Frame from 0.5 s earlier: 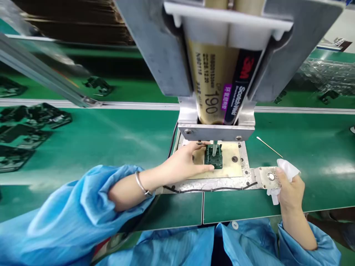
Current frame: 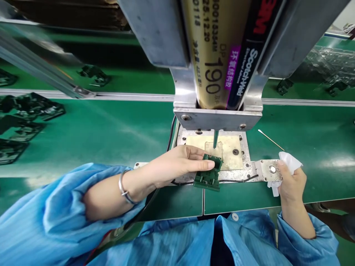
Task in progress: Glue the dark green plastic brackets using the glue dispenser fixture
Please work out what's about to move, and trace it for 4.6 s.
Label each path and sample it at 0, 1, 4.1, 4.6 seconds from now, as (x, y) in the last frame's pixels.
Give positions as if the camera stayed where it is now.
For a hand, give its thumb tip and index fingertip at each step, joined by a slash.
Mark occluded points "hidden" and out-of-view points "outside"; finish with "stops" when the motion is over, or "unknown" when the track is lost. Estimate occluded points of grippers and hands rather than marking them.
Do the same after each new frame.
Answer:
dark green plastic bracket: (209, 172) (219, 212) hidden hidden
dark green plastic bracket: (93, 75) (93, 75) hidden (164, 153)
white wiping cloth: (287, 166) (242, 249) (284, 171) (288, 175)
left hand: (217, 165)/(214, 160) (219, 246)/(212, 200) unknown
right hand: (278, 161)/(281, 157) (246, 234)/(238, 249) (278, 164)/(274, 169) (281, 167)/(282, 167)

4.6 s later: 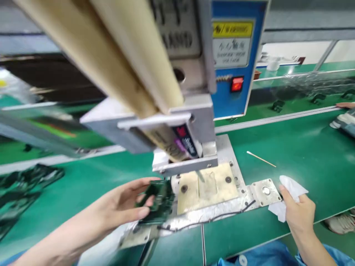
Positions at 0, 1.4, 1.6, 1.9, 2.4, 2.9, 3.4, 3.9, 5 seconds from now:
dark green plastic bracket: (157, 201) (207, 185) stops
white wiping cloth: (290, 192) (277, 184) (276, 184) (276, 185) (278, 185) (281, 184) (283, 185) (284, 183) (286, 182)
right hand: (279, 186)/(282, 184) (265, 182)/(271, 183) (263, 183)/(268, 181) (263, 181)/(266, 176) (265, 183)/(270, 181) (267, 183)/(275, 183) (269, 183)/(277, 181) (271, 183)/(278, 179) (272, 182)/(279, 177)

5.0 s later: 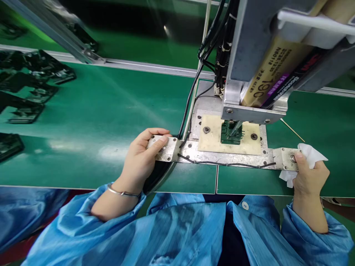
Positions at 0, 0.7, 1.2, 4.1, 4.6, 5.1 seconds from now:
dark green plastic bracket: (231, 132) (231, 132) (231, 132) (227, 190) (231, 192) (223, 176)
left hand: (168, 136)/(167, 133) (168, 136)/(167, 132) (202, 141)/(194, 110) (234, 225)/(226, 166) (238, 229)/(235, 171) (230, 202)/(230, 151)

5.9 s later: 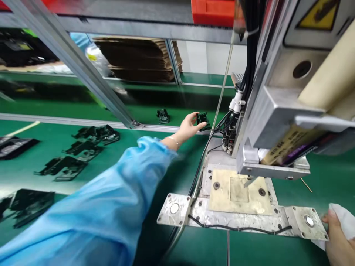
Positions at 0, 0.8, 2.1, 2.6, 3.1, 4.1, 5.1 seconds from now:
dark green plastic bracket: (202, 120) (210, 117) hidden hidden hidden hidden hidden
dark green plastic bracket: (163, 116) (165, 111) (242, 183) (242, 186) stops
white wiping cloth: (338, 220) hidden (337, 215) (318, 211) (322, 214) (328, 215) (328, 215)
left hand: (204, 122)/(203, 117) (172, 105)/(171, 104) (247, 198)/(239, 173) unknown

